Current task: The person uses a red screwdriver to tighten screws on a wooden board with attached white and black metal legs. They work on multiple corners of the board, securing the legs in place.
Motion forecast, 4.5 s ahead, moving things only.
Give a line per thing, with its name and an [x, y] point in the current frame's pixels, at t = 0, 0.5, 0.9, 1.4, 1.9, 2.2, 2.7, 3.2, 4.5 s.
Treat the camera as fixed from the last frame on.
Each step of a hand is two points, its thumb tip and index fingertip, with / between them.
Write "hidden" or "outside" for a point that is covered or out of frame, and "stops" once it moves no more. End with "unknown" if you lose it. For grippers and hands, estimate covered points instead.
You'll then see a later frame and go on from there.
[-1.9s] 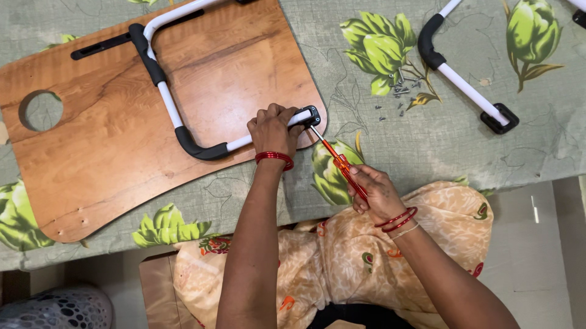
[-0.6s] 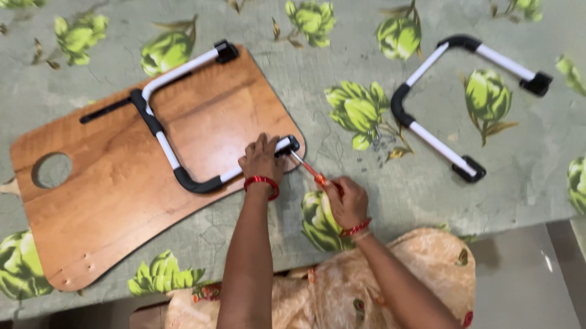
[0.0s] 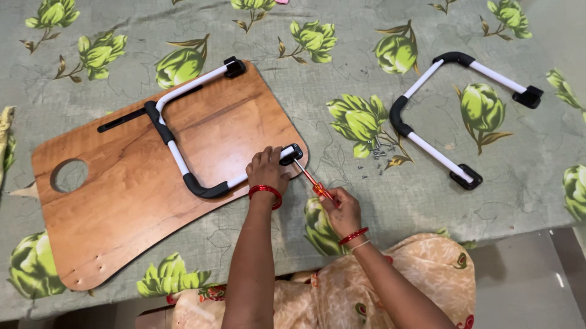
red screwdriver: [319, 188] [318, 186] [315, 199] [316, 195] [322, 194] [319, 201] [318, 204] [321, 201] [321, 208]
left hand: [286, 176]/[279, 148] [311, 181]/[308, 192] [315, 186]/[318, 200] [318, 187]/[317, 199] [280, 173]/[272, 156] [285, 176]/[284, 157] [283, 174]/[285, 156] [288, 182]/[285, 156] [286, 179]/[288, 161]
right hand: [321, 196]/[324, 197] [323, 197]/[325, 192] [328, 208]/[322, 213] [325, 206]/[326, 209] [344, 198]/[331, 207] [332, 209]/[332, 211] [336, 215]/[322, 217] [333, 210]/[334, 208] [337, 216]/[325, 216]

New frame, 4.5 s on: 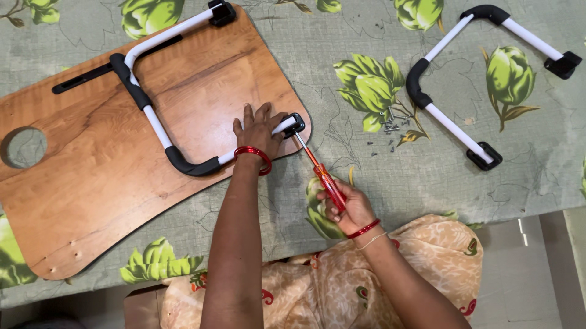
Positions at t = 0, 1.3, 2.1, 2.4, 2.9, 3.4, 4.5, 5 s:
right hand: [338, 181]/[325, 180] [329, 189]/[330, 180] [342, 182]/[325, 185] [333, 186]/[329, 182] [343, 181]/[326, 184] [341, 184]/[326, 187] [331, 191]/[327, 183] [332, 188]/[329, 184]

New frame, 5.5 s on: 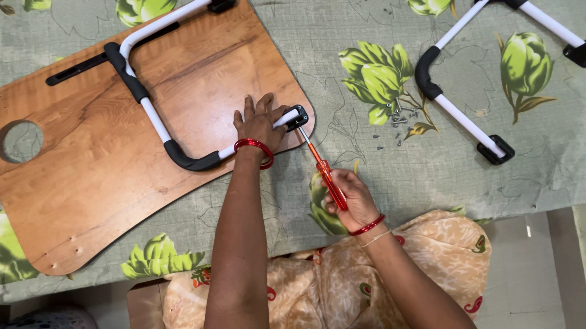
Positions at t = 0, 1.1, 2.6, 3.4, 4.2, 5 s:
right hand: [339, 174]/[334, 175] [357, 173]/[335, 178] [346, 176]/[343, 175] [326, 166]/[322, 167] [321, 166]/[329, 168] [299, 125]/[305, 125]

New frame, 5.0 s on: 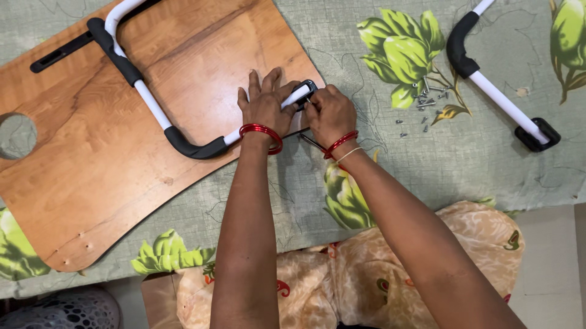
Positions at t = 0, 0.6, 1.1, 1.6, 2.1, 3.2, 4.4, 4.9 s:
red screwdriver: [331, 156] [331, 156] [331, 156] [331, 156] [331, 156] [331, 156] [353, 129] [320, 97]
wooden board with attached leg: [136, 111] [140, 114] [140, 114] [140, 114] [140, 114] [140, 114] [134, 115] [118, 118]
left hand: [294, 109]/[298, 86] [296, 113]/[298, 85] [296, 83]/[301, 86] [299, 90]/[300, 87] [295, 83]/[298, 83] [351, 88]/[354, 79] [284, 110]/[277, 88] [290, 117]/[280, 84]
right hand: [309, 106]/[315, 106] [318, 111]/[319, 114] [316, 107]/[317, 108] [309, 105]/[314, 108] [314, 114]/[317, 119] [385, 111]/[386, 110] [371, 118]/[381, 112] [344, 72]/[337, 64]

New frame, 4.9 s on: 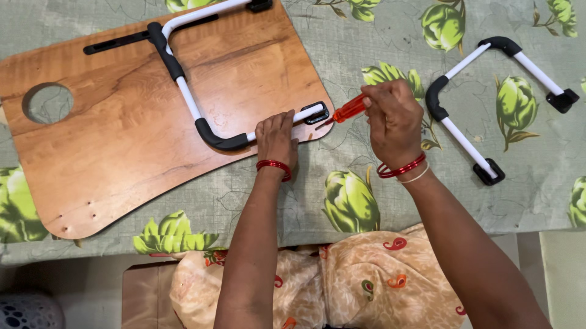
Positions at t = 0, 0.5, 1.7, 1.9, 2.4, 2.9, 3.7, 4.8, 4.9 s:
red screwdriver: [348, 111] [336, 107] [329, 100] [320, 100] [336, 103] [310, 122] [321, 103] stops
left hand: [295, 141]/[291, 111] [296, 140]/[292, 109] [295, 136]/[293, 108] [294, 133]/[291, 109] [293, 137]/[291, 109] [293, 138]/[289, 113] [290, 141]/[284, 114] [330, 112]/[328, 100] [331, 113]/[329, 101]
right hand: [367, 95]/[362, 89] [352, 97]/[350, 91] [331, 87]/[342, 81] [332, 95]/[322, 87] [341, 97]/[342, 97] [323, 126]/[314, 131] [310, 78]/[328, 75] [320, 93]/[348, 92] [318, 98]/[344, 93]

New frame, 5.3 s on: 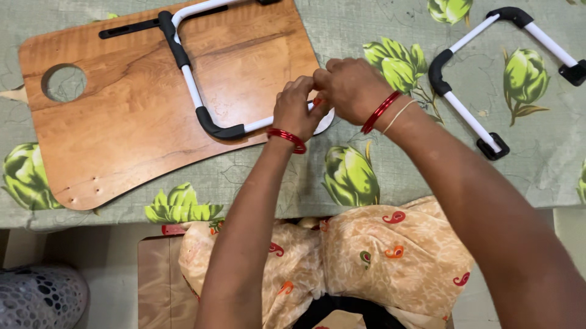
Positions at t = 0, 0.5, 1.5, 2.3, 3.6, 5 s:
right hand: [324, 94]/[328, 85] [314, 87]/[336, 85] [325, 101]/[315, 99] [318, 98]/[318, 95] [318, 93]/[329, 92] [319, 108]/[312, 102]

